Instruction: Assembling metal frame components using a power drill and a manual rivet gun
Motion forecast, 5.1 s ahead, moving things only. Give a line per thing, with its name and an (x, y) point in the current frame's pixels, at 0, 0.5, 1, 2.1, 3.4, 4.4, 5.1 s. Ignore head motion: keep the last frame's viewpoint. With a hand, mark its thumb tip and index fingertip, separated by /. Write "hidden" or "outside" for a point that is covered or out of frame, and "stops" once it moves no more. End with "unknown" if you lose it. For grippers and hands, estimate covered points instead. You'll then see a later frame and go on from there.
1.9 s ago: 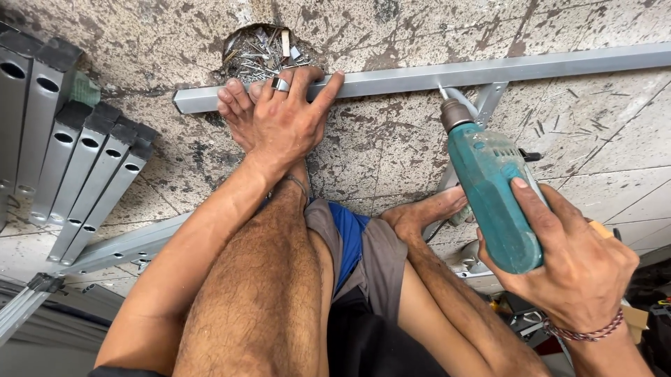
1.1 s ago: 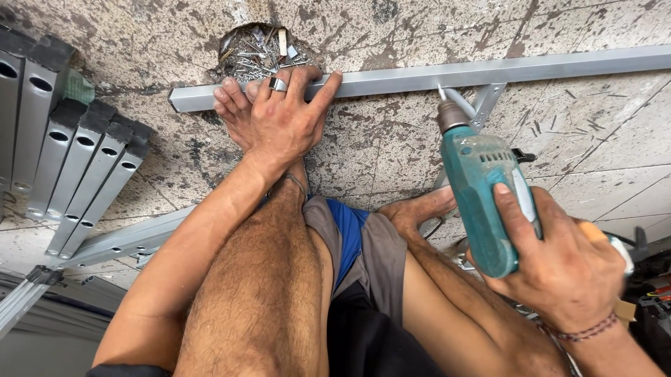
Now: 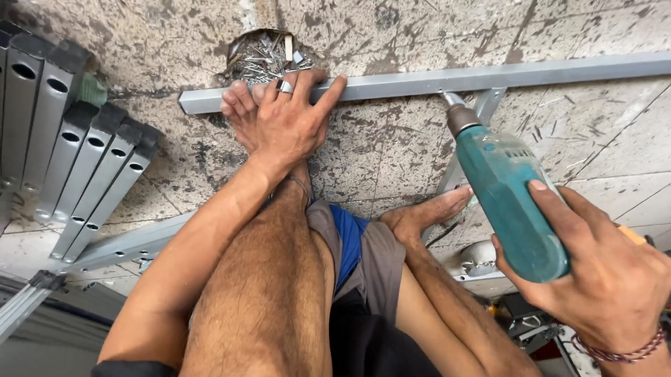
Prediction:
teal power drill: (503, 194) (497, 187) (499, 203) (490, 206) (510, 211) (578, 197) (559, 199)
left hand: (324, 92)/(341, 74) (324, 87)/(342, 70) (474, 194)/(521, 177) (468, 191)/(513, 182) (416, 108)/(457, 72) (656, 240)/outside (527, 267)/(534, 251)
right hand: (511, 237)/(547, 186) (498, 235)/(525, 178) (493, 238)/(518, 190) (479, 235)/(515, 187) (507, 260)/(563, 218) (554, 220)/(628, 232) (510, 278)/(518, 281)

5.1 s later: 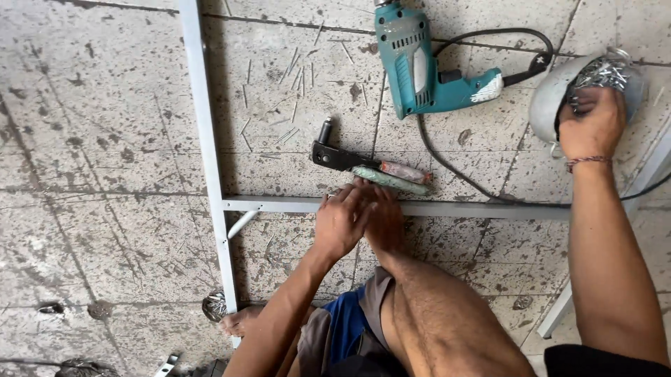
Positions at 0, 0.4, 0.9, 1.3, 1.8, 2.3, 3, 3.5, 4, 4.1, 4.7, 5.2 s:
black rivet gun with green and orange handles: (362, 168) (362, 168) (362, 168) (356, 166) (368, 152) (356, 164) (354, 166) (346, 150) (359, 138) (353, 168) (321, 180) (318, 182)
small silver rivet: hidden hidden (494, 125) (384, 145) (254, 168) (257, 171) (256, 187) hidden hidden hidden hidden hidden
left hand: (373, 208)/(369, 187) (376, 185)/(373, 170) (380, 156)/(382, 146) (311, 177)/(312, 156) (253, 174)/(247, 162) (256, 181)/(248, 168) (256, 192)/(248, 179) (263, 169)/(262, 157) (243, 174)/(242, 159) (222, 187)/(218, 173) (233, 242)/(254, 225) (238, 220)/(265, 208)
right hand: (573, 108)/(581, 97) (566, 101)/(572, 100) (506, 114)/(512, 105) (344, 185)/(342, 159) (338, 170)/(324, 156) (296, 164)/(292, 170) (293, 174)/(293, 177) (311, 196)/(313, 172) (338, 207)/(356, 193) (340, 235)/(333, 195) (314, 224)/(316, 208) (310, 226)/(313, 213)

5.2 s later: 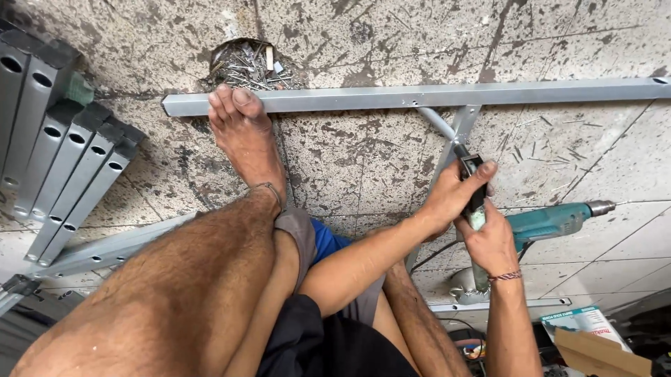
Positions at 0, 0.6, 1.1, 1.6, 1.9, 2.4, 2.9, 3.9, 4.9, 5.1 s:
left hand: (497, 160)/(488, 175) (480, 157)/(469, 180) (493, 156)/(482, 185) (491, 152)/(480, 176) (488, 159)/(490, 167) (503, 168)/(486, 161) (491, 187)/(481, 171) (487, 184)/(482, 168) (515, 172)/(484, 169) (517, 167)/(496, 171)
right hand: (455, 221)/(466, 218) (469, 250)/(486, 273) (448, 234)/(460, 244) (445, 225)/(445, 234) (494, 239)/(517, 207) (480, 251)/(515, 212) (478, 222)/(502, 199) (474, 254)/(495, 224) (447, 223)/(453, 219) (449, 215)/(460, 229)

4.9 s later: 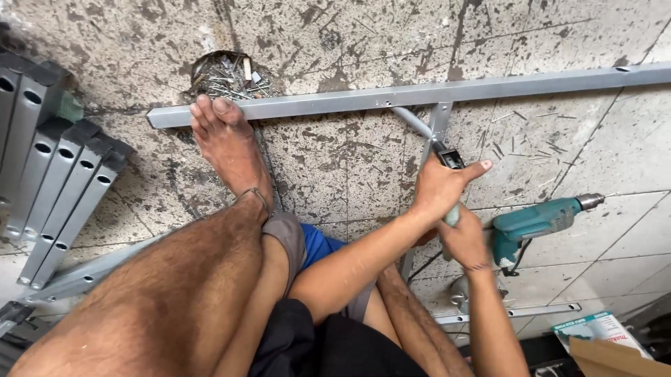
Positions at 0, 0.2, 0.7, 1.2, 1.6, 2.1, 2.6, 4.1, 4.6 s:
black rivet gun with green and orange handles: (452, 188) (456, 187) (459, 195) (447, 198) (448, 196) (447, 201) (448, 204) (452, 203) (467, 216)
left hand: (487, 166)/(461, 167) (487, 161)/(471, 168) (468, 147)/(464, 174) (476, 166)/(461, 166) (444, 146)/(448, 147) (446, 148)/(448, 160) (444, 153)/(449, 164) (454, 148)/(451, 158) (466, 167)/(483, 184)
right hand: (431, 222)/(438, 218) (432, 214)/(444, 227) (446, 248)/(468, 246) (424, 238)/(439, 221) (414, 223)/(419, 225) (423, 230)/(435, 248) (428, 235)/(427, 240) (424, 237)/(429, 244) (434, 244)/(437, 247)

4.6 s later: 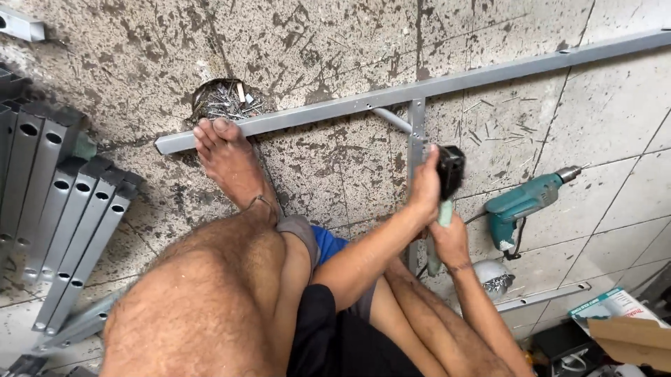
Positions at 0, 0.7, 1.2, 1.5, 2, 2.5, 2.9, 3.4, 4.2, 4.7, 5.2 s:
black rivet gun with green and orange handles: (448, 188) (527, 278) (525, 229) (513, 202) (514, 204) (498, 193) (536, 204) (538, 211) (521, 204) (511, 203) (505, 211)
small silver rivet: hidden hidden hidden hidden hidden hidden hidden (538, 177) (522, 164) (513, 157) (508, 164)
left hand: (437, 143)/(456, 158) (479, 209)/(489, 191) (547, 194)/(529, 196) (543, 170)/(544, 159) (547, 179)/(545, 158) (524, 151)/(515, 158) (561, 161)/(566, 153) (578, 185)/(572, 172) (524, 155)/(524, 148) (507, 156)/(508, 156) (496, 157)/(500, 161)
right hand: (425, 221)/(428, 225) (495, 315)/(493, 307) (498, 269)/(496, 276) (488, 242)/(479, 259) (499, 240)/(484, 255) (451, 228)/(435, 229) (507, 231)/(490, 212) (502, 211)/(490, 188) (531, 211)/(493, 204) (524, 209)/(485, 207) (513, 217)/(481, 214)

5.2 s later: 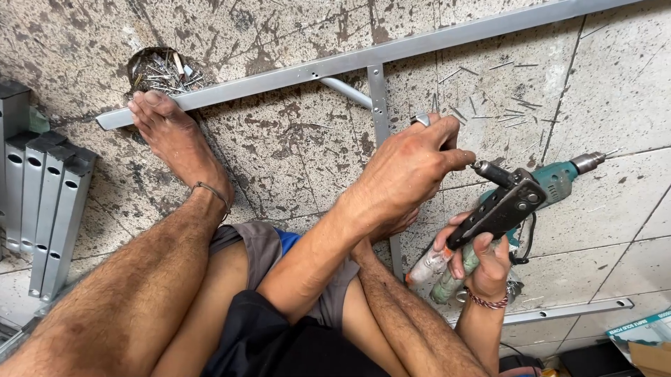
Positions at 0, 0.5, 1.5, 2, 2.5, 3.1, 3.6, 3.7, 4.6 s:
black rivet gun with green and orange handles: (484, 222) (486, 222) (493, 199) (458, 197) (432, 174) (418, 165) (415, 180) (417, 187) (409, 178)
small silver rivet: (472, 165) (475, 166) hidden hidden (395, 124) hidden hidden hidden hidden
left hand: (455, 156)/(463, 162) (461, 153)/(472, 162) (537, 146)/(518, 119) (458, 137)/(453, 123) (449, 144)/(432, 141) (416, 127)/(426, 133) (417, 132)/(423, 157) (408, 131)/(423, 154) (408, 119)/(428, 138)
right hand: (492, 231)/(457, 222) (493, 230)/(456, 223) (446, 211)/(452, 208) (430, 217)/(431, 207) (418, 200)/(426, 197) (415, 194)/(430, 182) (401, 227)/(429, 245) (417, 237)/(442, 208) (382, 220)/(404, 211)

